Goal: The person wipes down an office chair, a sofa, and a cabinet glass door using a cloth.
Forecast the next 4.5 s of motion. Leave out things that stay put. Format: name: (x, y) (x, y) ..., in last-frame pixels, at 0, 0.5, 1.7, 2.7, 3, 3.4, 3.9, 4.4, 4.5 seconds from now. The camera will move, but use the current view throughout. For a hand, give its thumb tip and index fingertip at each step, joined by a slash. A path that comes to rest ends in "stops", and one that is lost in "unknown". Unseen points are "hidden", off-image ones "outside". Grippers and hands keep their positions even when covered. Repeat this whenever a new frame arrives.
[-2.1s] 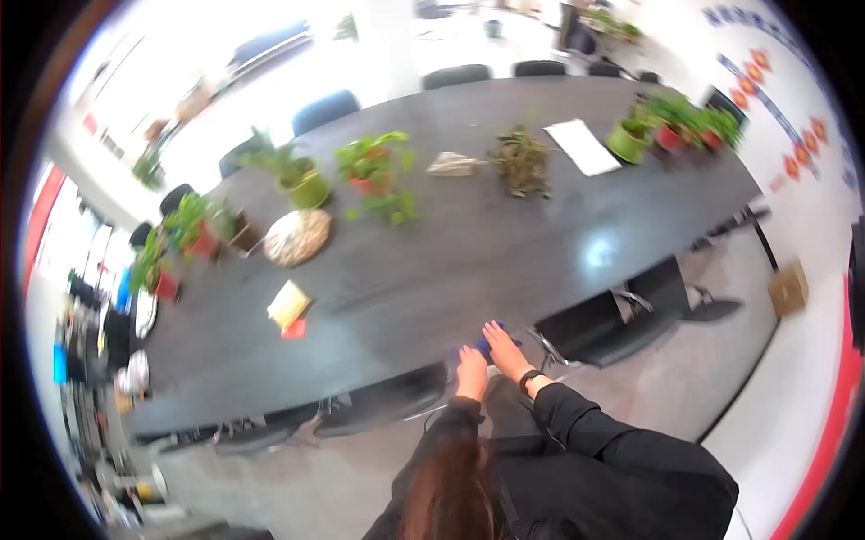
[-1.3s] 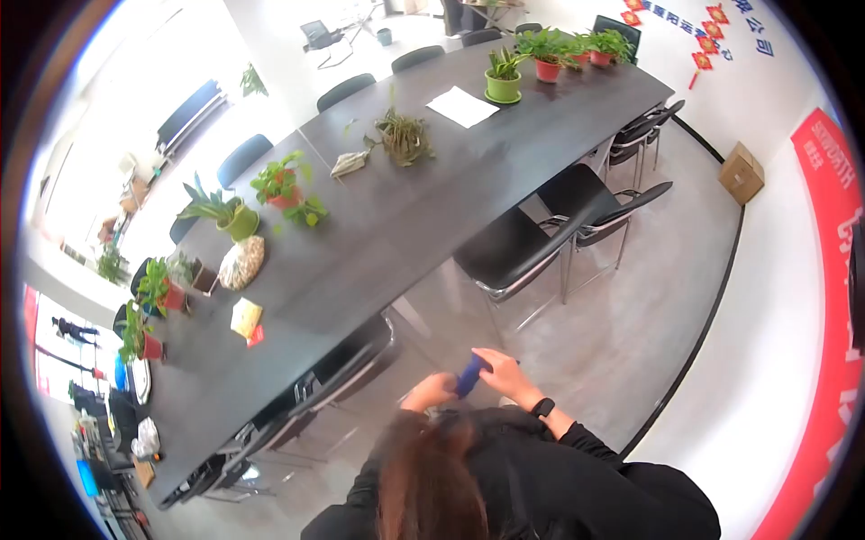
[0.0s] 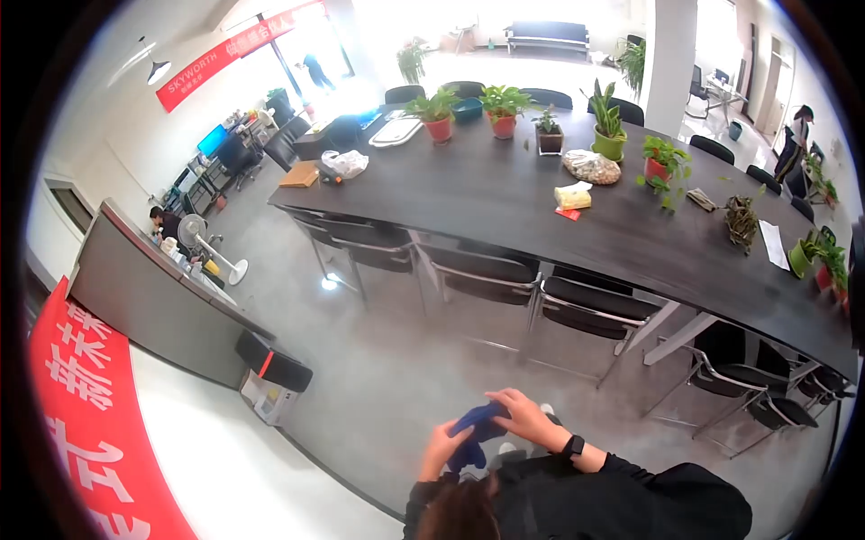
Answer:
blue cloth: (474, 429) (406, 320) (251, 248) (221, 215) (225, 197) (230, 179) (240, 159) (259, 137) (263, 135)
left hand: (471, 422)/(469, 420) (392, 310)/(396, 314) (239, 252)/(243, 253) (219, 226)/(222, 226) (220, 206)/(221, 208) (227, 185)/(227, 187) (237, 162)/(238, 164) (256, 134)/(259, 135) (259, 131)/(263, 130)
right hand: (496, 415)/(489, 392) (437, 301)/(438, 285) (260, 233)/(261, 239) (220, 202)/(221, 203) (226, 186)/(227, 188) (231, 171)/(233, 172) (238, 157)/(245, 154) (262, 134)/(265, 130) (262, 136)/(266, 132)

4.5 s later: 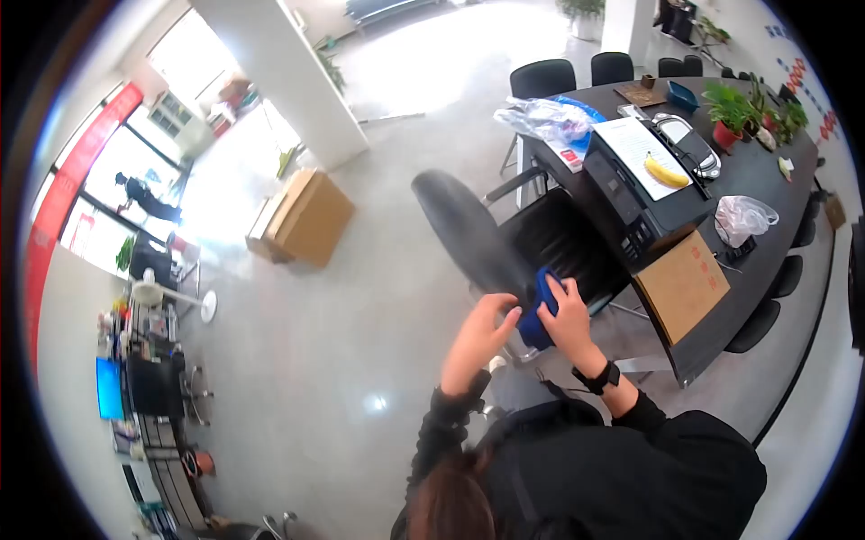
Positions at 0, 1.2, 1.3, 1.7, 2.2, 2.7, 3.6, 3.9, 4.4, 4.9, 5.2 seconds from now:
blue cloth: (541, 308) (507, 148) (452, 112) (422, 179) (497, 252) (515, 288) (354, 200) (344, 158) (337, 104) (376, 64) (412, 57)
left hand: (515, 310)/(511, 296) (409, 116)/(416, 91) (403, 102)/(411, 78) (425, 178)/(438, 166) (432, 201)/(440, 167) (428, 280)/(440, 270) (349, 215)/(353, 211) (336, 162)/(341, 160) (336, 113)/(336, 103) (376, 69)/(386, 59) (412, 62)/(428, 50)
right hand: (546, 315)/(550, 287) (494, 136)/(512, 132) (444, 103)/(461, 95) (413, 158)/(422, 153) (488, 256)/(504, 244) (517, 281)/(546, 277) (350, 185)/(361, 187) (351, 147)/(355, 148) (337, 97)/(337, 98) (377, 64)/(379, 65) (416, 53)/(419, 55)

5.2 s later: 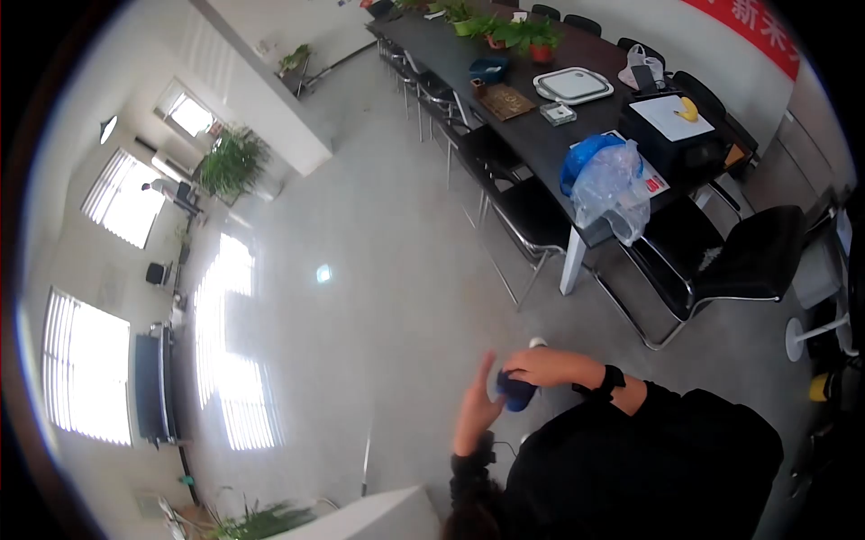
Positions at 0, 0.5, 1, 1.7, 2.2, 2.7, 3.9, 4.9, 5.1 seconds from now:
blue cloth: (516, 387) (492, 272) (452, 154) (463, 176) (483, 198) (462, 165) (472, 179) (485, 199) (503, 221)
left hand: (506, 391)/(489, 349) (485, 291)/(477, 280) (435, 175)/(432, 169) (462, 178)/(463, 188) (478, 202)/(480, 210) (458, 173)/(454, 170) (461, 192)/(457, 188) (491, 216)/(487, 207) (505, 234)/(502, 227)
right hand: (512, 376)/(505, 371) (498, 246)/(491, 246) (470, 134)/(467, 130) (453, 152)/(465, 155) (483, 182)/(489, 181) (476, 149)/(477, 142) (488, 167)/(485, 162) (497, 194)/(489, 187) (517, 214)/(508, 206)

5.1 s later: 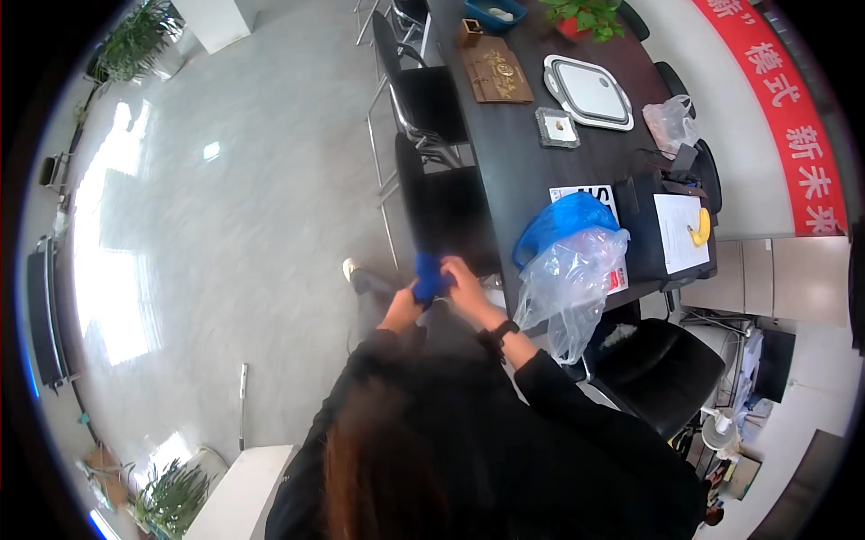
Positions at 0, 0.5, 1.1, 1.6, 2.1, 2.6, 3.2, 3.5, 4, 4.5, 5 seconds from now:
blue cloth: (428, 278) (430, 323) (269, 281) (279, 191) (326, 52) (368, 10) (366, 13) (372, 18) (390, 73) (375, 16) (372, 28)
left hand: (423, 294)/(423, 279) (401, 314)/(410, 302) (259, 294)/(257, 281) (260, 207)/(264, 195) (301, 61)/(312, 52) (353, 14)/(355, 9) (350, 29)/(357, 21) (358, 36)/(365, 29) (365, 74)/(380, 75) (354, 24)/(365, 19) (365, 34)/(366, 41)
right hand: (450, 281)/(444, 268) (457, 333)/(454, 322) (295, 269)/(280, 260) (309, 174)/(302, 167) (359, 42)/(354, 33) (384, 8)/(385, 5) (381, 7)/outside (384, 17)/(382, 8) (406, 76)/(405, 68) (400, 12)/(398, 3) (386, 21)/(388, 15)

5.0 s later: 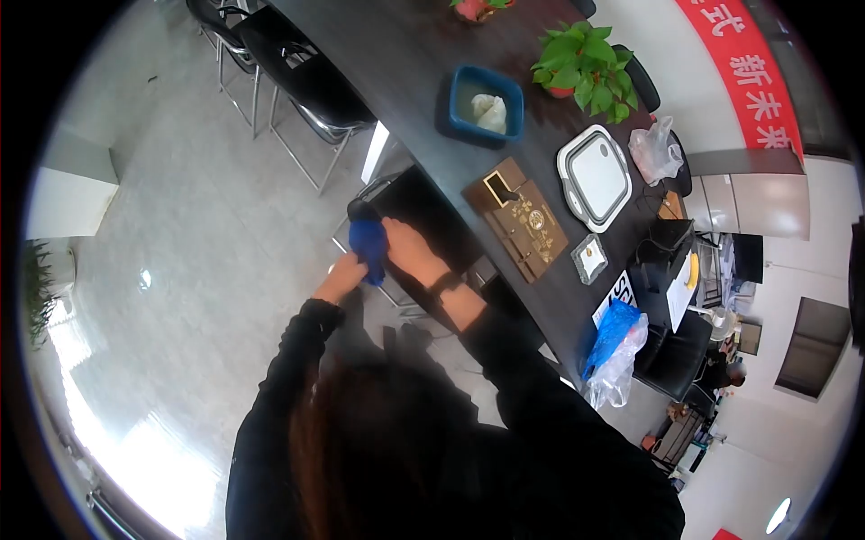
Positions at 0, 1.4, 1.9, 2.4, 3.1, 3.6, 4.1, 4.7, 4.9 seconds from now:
blue cloth: (368, 248) (365, 238) (439, 321) (418, 381) (279, 487) (224, 527) outside outside outside
left hand: (364, 261)/(363, 260) (361, 252)/(357, 230) (430, 347)/(428, 326) (391, 387)/(390, 379) (288, 506)/(284, 500) outside outside outside outside
right hand: (390, 238)/(382, 221) (384, 231)/(373, 219) (453, 314)/(447, 299) (442, 374)/(434, 364) (284, 472)/(276, 473) (210, 510)/(203, 506) (168, 534)/(164, 531) outside outside

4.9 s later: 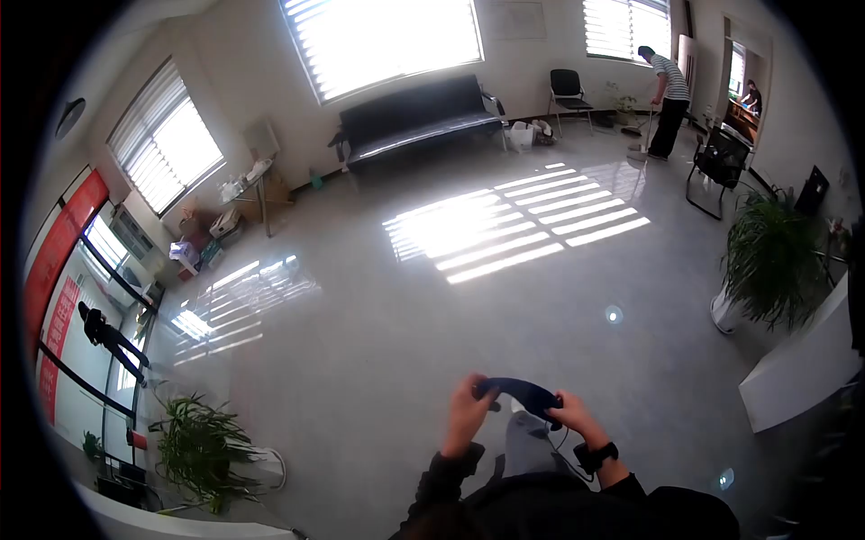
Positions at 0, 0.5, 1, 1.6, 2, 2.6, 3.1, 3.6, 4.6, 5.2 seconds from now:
blue cloth: (520, 396) (462, 258) (382, 190) (374, 136) (353, 135) (365, 111) (357, 106) (360, 112) (372, 135) (367, 145)
left hand: (491, 385)/(483, 380) (448, 256)/(441, 262) (381, 184)/(378, 186) (376, 138)/(372, 138) (350, 134)/(349, 134) (361, 109)/(362, 108) (359, 105)/(358, 106) (357, 112)/(357, 112) (366, 138)/(366, 137) (365, 148)/(364, 147)
right hand: (542, 406)/(546, 396) (471, 241)/(476, 246) (380, 185)/(384, 193) (373, 132)/(374, 139) (360, 128)/(362, 135) (367, 113)/(368, 113) (361, 104)/(363, 109) (361, 111)/(361, 114) (379, 132)/(379, 132) (367, 145)/(369, 142)

